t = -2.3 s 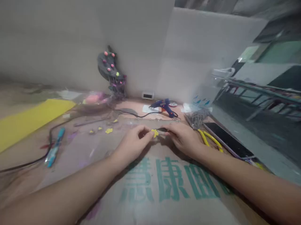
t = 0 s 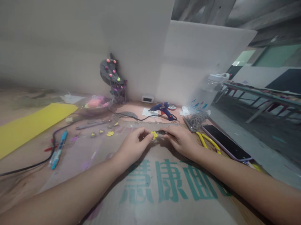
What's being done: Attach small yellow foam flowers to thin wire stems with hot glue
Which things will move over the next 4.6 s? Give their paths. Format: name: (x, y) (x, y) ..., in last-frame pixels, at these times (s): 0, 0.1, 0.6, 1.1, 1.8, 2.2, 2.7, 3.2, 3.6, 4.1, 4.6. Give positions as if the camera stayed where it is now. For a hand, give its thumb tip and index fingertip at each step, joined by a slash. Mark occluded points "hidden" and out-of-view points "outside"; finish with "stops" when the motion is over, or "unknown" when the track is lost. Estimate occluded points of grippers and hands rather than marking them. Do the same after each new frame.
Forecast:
pink utility knife: (164, 133) (164, 133) (164, 133) (164, 133) (164, 133) (164, 134) (164, 133) (164, 133) (164, 133) (164, 133) (167, 125)
right hand: (164, 135)/(159, 131) (164, 135)/(159, 132) (164, 136)/(160, 131) (164, 135)/(159, 131) (164, 136)/(159, 132) (164, 136)/(159, 132) (164, 136)/(159, 132) (164, 135)/(160, 132) (164, 136)/(160, 132) (164, 136)/(160, 133) (168, 129)/(162, 115)

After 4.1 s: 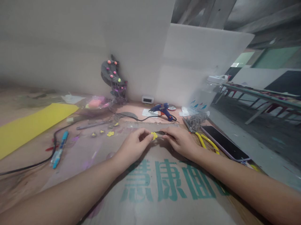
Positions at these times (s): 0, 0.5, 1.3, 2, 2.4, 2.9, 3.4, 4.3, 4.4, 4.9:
pink utility knife: (164, 134) (167, 126) (161, 131) stops
left hand: (153, 135)/(152, 139) (156, 137)/(154, 141) (157, 138)/(155, 147) (154, 137)/(154, 139) (156, 140)/(156, 140) (154, 138)/(153, 139) (154, 137)/(153, 139) (155, 138)/(154, 139) (154, 137)/(154, 138) (155, 132)/(153, 135)
right hand: (164, 136)/(159, 134) (167, 130)/(162, 115) (162, 140)/(160, 141) (161, 138)/(157, 139) (159, 138)/(159, 143) (160, 141)/(160, 145) (160, 151)/(159, 152) (175, 121)/(173, 124) (177, 117)/(175, 115) (161, 115)/(162, 113)

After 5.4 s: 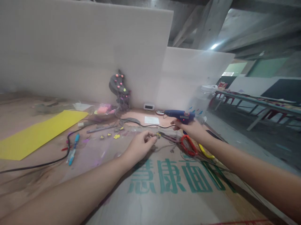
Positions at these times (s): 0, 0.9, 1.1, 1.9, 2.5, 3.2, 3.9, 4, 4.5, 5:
blue hot glue gun: (180, 116) (180, 141) (179, 141) (178, 142) (178, 141) (179, 140) (178, 140) (178, 140) (178, 141) (183, 133)
right hand: (174, 121)/(174, 123) (172, 144)/(173, 145) (173, 144)/(175, 144) (173, 145)/(176, 146) (172, 145)/(175, 146) (173, 143)/(173, 144) (172, 144)/(173, 144) (172, 143)/(173, 144) (172, 144)/(176, 146) (178, 138)/(178, 136)

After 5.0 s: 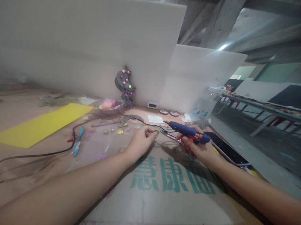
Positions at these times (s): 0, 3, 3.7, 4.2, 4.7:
blue hot glue gun: (189, 133) (167, 116) stops

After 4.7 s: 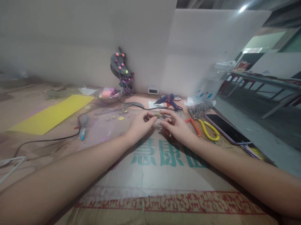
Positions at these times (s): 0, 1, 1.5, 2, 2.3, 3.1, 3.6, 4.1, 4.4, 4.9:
yellow foam flower with thin wire stem: (159, 117) (162, 123) (160, 119) (161, 119) (160, 120) stops
left hand: (156, 118)/(155, 120) (161, 124)/(158, 127) (159, 120)/(157, 122) (159, 119)/(158, 122) (159, 120)/(157, 122) (161, 123)/(160, 125) (160, 123)/(162, 122) (160, 122)/(162, 124) (159, 120)/(160, 124) (159, 120)/(160, 122)
right hand: (160, 122)/(159, 113) (164, 119)/(165, 120) (161, 122)/(160, 123) (161, 121)/(161, 123) (165, 117)/(166, 118) (164, 119)/(163, 120) (162, 118)/(163, 120) stops

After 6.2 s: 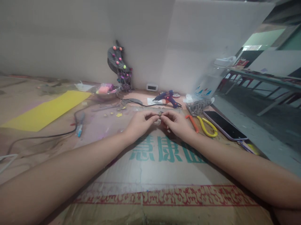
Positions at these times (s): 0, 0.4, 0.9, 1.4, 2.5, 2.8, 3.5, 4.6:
right hand: (160, 116)/(161, 121) (160, 118)/(160, 121) (161, 115)/(160, 122) (162, 115)/(160, 119) (176, 106)/(171, 107) (170, 109)/(168, 119) (167, 112)/(164, 118) (162, 116)/(161, 118)

